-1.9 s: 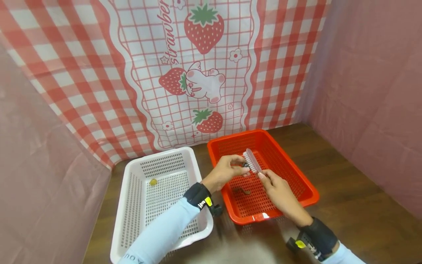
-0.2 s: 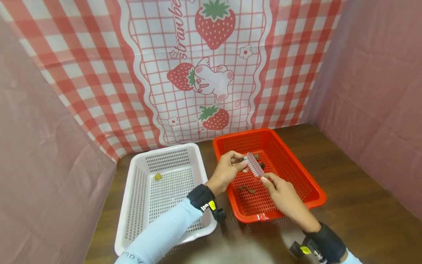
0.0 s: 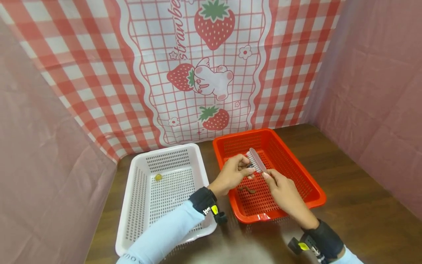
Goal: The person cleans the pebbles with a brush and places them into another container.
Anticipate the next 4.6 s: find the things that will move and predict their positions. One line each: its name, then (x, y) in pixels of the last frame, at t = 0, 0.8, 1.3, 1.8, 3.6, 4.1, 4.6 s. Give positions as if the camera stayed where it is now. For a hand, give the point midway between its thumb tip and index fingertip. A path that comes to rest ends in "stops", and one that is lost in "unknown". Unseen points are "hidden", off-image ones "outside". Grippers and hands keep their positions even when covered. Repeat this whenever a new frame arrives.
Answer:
dark blue pebble: (251, 166) (242, 157) (244, 161) (240, 155) (250, 169) hidden hidden
left hand: (255, 165) (248, 156) (253, 163) (246, 157) (255, 165) (252, 159) unknown

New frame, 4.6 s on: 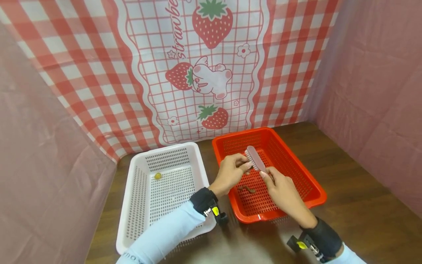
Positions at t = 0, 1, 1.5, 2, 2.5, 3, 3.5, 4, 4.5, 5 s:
dark blue pebble: hidden (247, 162) (244, 155) (253, 168) (254, 169) (244, 157) (249, 164) (241, 155) (249, 164) (243, 157)

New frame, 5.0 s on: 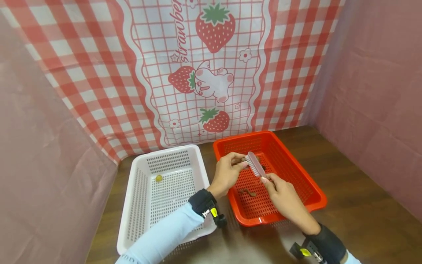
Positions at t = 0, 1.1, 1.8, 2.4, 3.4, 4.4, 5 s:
dark blue pebble: (244, 160) (243, 165) (243, 167) (246, 166) (246, 168) (248, 167) (248, 171)
left hand: (252, 160) (249, 164) (250, 167) (253, 165) (252, 167) (251, 166) (253, 169)

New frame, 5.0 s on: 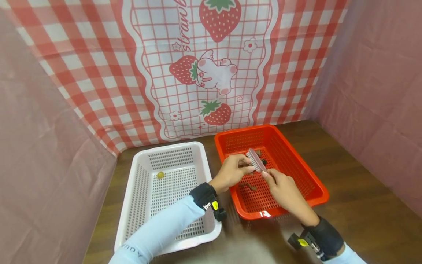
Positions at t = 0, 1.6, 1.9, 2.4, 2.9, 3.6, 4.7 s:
dark blue pebble: (250, 165) (249, 163) (248, 162) (244, 157) (246, 157) stops
left hand: (256, 163) (254, 161) (253, 160) (250, 156) stops

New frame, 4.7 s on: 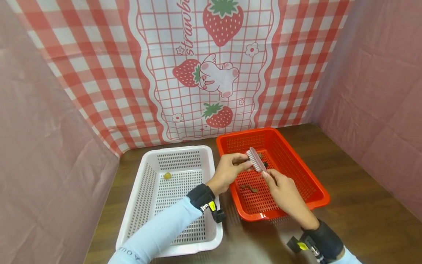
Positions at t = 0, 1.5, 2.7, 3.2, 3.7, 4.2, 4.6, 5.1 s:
dark blue pebble: (249, 160) (244, 158) (227, 152) (196, 151) (187, 153) (185, 158) hidden hidden
left hand: (252, 158) (252, 159) (233, 153) (204, 151) (194, 153) (191, 158) (186, 163) (181, 165)

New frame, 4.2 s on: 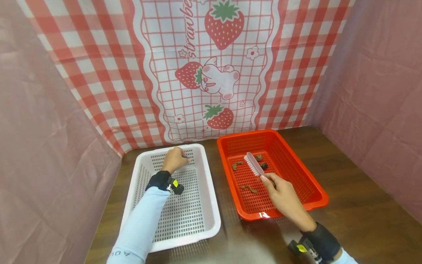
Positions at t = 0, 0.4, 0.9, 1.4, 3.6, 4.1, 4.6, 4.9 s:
pink scrub brush: (254, 165) (254, 166) (253, 165) (253, 165) (266, 160) stops
dark blue pebble: (186, 158) hidden hidden hidden (170, 173) stops
left hand: (192, 158) (187, 163) (182, 165) (179, 165) unknown
right hand: (264, 178) (263, 179) (263, 179) (263, 178) (275, 173) stops

